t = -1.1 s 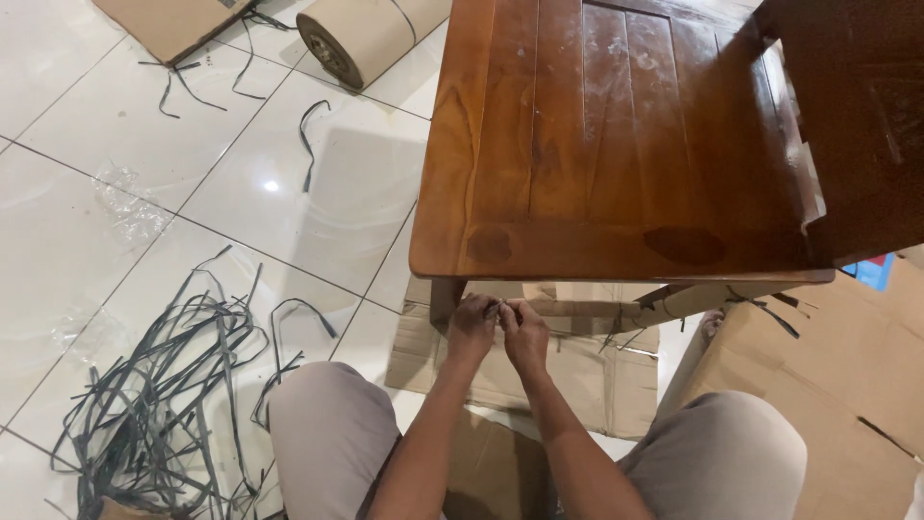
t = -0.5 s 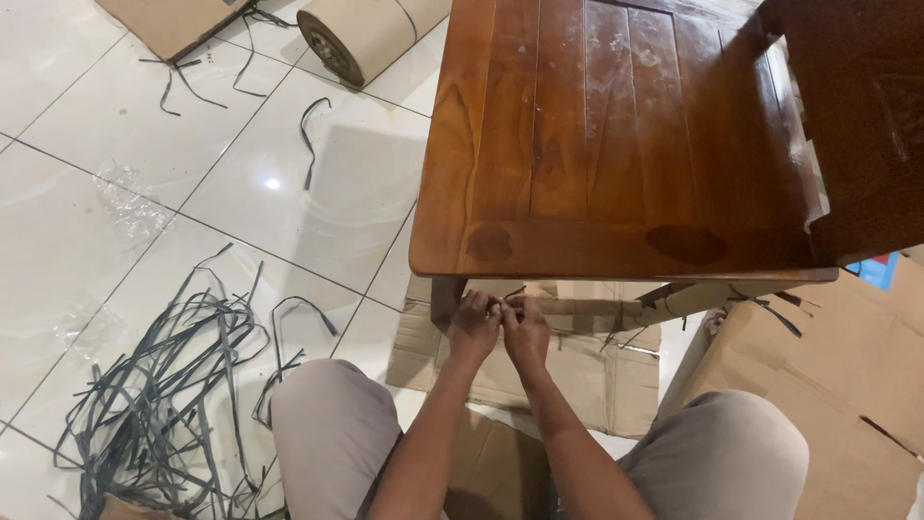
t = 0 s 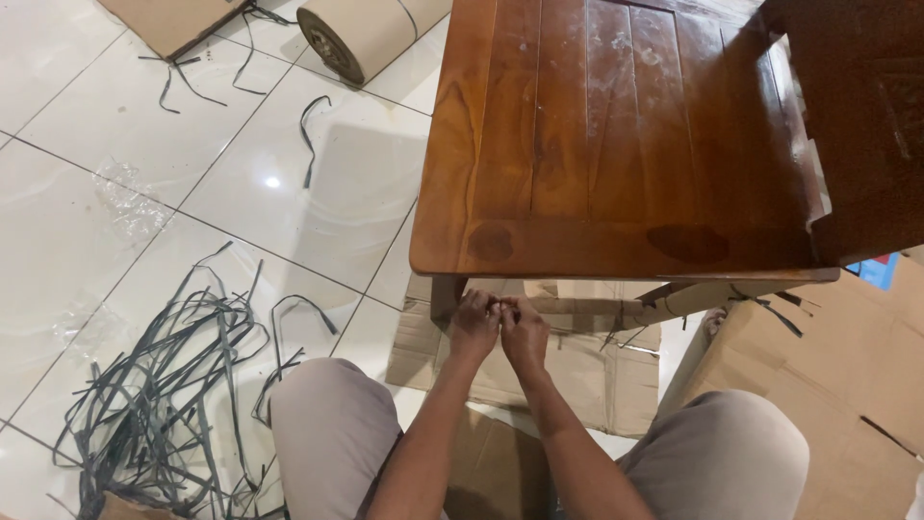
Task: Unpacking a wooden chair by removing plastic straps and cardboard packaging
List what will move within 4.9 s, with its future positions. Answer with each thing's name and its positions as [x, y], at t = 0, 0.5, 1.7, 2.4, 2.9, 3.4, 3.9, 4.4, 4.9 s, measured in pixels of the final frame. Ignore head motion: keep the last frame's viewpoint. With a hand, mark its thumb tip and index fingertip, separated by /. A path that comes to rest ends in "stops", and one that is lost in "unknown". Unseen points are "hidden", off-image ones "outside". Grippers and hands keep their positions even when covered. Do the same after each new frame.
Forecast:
right hand: [502, 308]/[500, 304] [502, 309]/[499, 305] [501, 313]/[498, 308] [501, 311]/[498, 307] [501, 313]/[500, 311] [502, 314]/[505, 317] [499, 317]/[502, 325] stops

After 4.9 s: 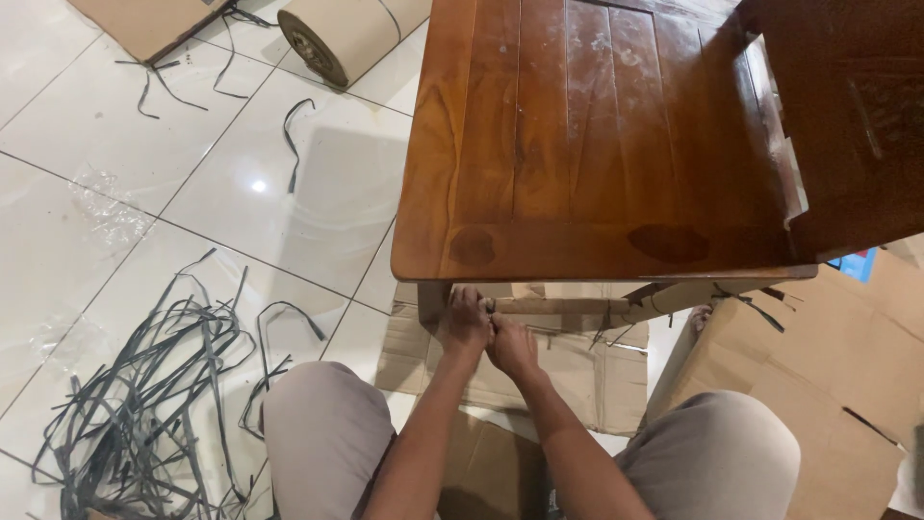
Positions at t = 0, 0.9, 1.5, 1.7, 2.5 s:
left hand: [483, 300]/[479, 302] [491, 303]/[481, 302] [488, 296]/[479, 302] [490, 296]/[480, 301] [517, 316]/[525, 291]
right hand: [489, 326]/[492, 335] [489, 328]/[487, 327] [488, 330]/[487, 339] [487, 328]/[486, 337] [499, 365]/[506, 371]

